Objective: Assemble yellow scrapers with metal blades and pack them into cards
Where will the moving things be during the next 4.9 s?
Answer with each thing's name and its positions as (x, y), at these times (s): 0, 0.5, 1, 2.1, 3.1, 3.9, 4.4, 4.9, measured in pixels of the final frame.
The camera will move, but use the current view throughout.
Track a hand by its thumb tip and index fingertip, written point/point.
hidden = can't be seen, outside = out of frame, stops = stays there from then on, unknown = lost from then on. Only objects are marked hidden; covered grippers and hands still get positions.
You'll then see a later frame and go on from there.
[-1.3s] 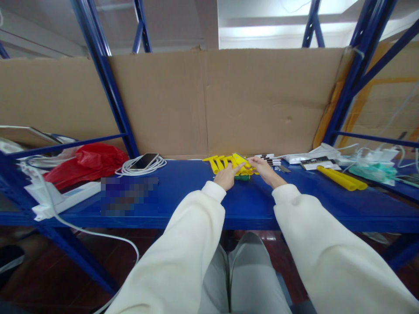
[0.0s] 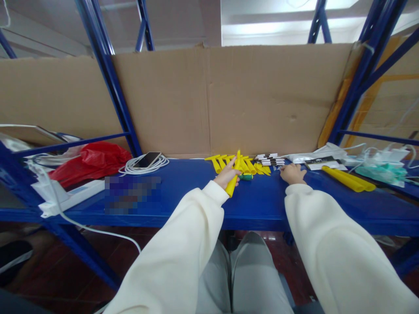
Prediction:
left hand: (241, 173)/(234, 156) (241, 173)/(235, 157) (241, 173)/(235, 157) (245, 176)/(241, 159) (248, 179)/(245, 160) (248, 179)/(246, 160) (249, 178)/(246, 158) (242, 169)/(235, 153)
right hand: (282, 170)/(279, 169) (280, 170)/(280, 170) (279, 171)/(278, 170) (251, 158)/(258, 157) (248, 161)/(255, 157) (247, 161)/(251, 157) (248, 160)/(250, 161) (247, 163)/(254, 163)

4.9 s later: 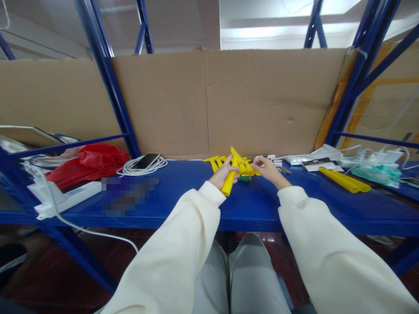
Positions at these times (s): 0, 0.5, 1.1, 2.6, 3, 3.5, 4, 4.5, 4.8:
green and yellow screwdriver: (244, 179) (244, 177) (249, 167) (256, 158) stops
left hand: (240, 170)/(233, 154) (235, 170)/(226, 155) (233, 173)/(223, 160) (234, 176)/(225, 163) stops
right hand: (245, 164)/(252, 164) (244, 181)/(246, 176) (248, 160)/(254, 164) (261, 149)/(266, 156) (261, 148)/(266, 156) (261, 149)/(266, 156) (260, 150)/(265, 156) (260, 150)/(265, 155) (260, 148)/(262, 154)

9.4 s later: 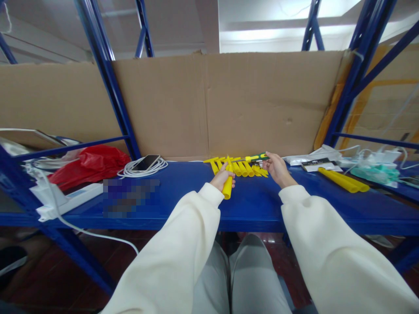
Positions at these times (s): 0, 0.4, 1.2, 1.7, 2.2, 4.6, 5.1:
green and yellow screwdriver: (256, 157) (256, 155) (255, 156) (256, 157) (257, 157) (245, 175) (244, 176)
right hand: (262, 148)/(267, 156) (261, 149)/(264, 155) (261, 149)/(264, 154) (262, 148)/(267, 157) (263, 147)/(266, 157) (247, 173)/(250, 173) (245, 177)/(249, 177)

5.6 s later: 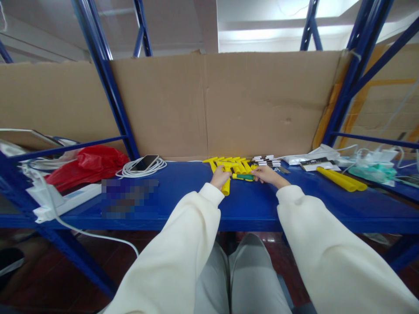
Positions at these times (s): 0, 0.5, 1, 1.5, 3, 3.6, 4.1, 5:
yellow plastic scraper: (227, 177) (228, 178) (230, 178) (232, 178) (224, 171) (218, 169) (212, 165) (234, 168)
black and white packaging card: hidden (262, 159) (262, 159) (262, 160) (248, 148) (244, 153) (241, 156) (232, 161)
left hand: (231, 174)/(225, 165) (232, 171)/(227, 164) (232, 170)/(228, 165) (232, 171)/(228, 166) (224, 165)/(223, 161) (217, 162)/(217, 159) (205, 160)/(204, 158) (223, 161)/(221, 162)
right hand: (249, 174)/(253, 176) (269, 161)/(266, 161) (264, 156)/(269, 155) (263, 157)/(268, 154) (250, 157)/(260, 156) (247, 159)/(256, 158) (245, 161)/(253, 159) (240, 167)/(249, 164)

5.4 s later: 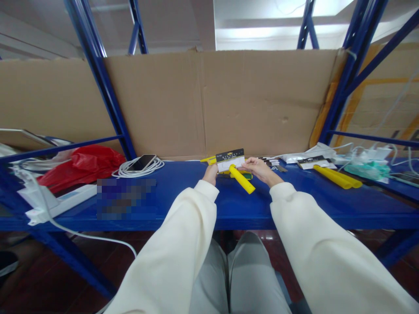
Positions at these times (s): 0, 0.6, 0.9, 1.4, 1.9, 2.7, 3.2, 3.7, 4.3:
yellow plastic scraper: (238, 176) (240, 177) (240, 177) (242, 173) (242, 175) (233, 177) (234, 176) (233, 176) (247, 173)
black and white packaging card: (230, 160) (231, 158) (230, 157) (235, 153) (231, 154) (236, 157) (238, 156) (232, 155) (234, 152)
left hand: (224, 160)/(225, 158) (219, 150)/(226, 155) (215, 150)/(225, 153) (236, 163)/(227, 164) (245, 172)/(230, 161) (242, 176)/(234, 156) (244, 172)/(231, 154) (242, 173)/(227, 152) (246, 176)/(235, 152)
right hand: (237, 165)/(246, 163) (239, 161)/(247, 162) (239, 161)/(247, 162) (242, 157)/(251, 159) (240, 157)/(247, 159) (240, 158)/(250, 157) (243, 158)/(249, 152) (240, 159)/(243, 156) (237, 164)/(237, 160)

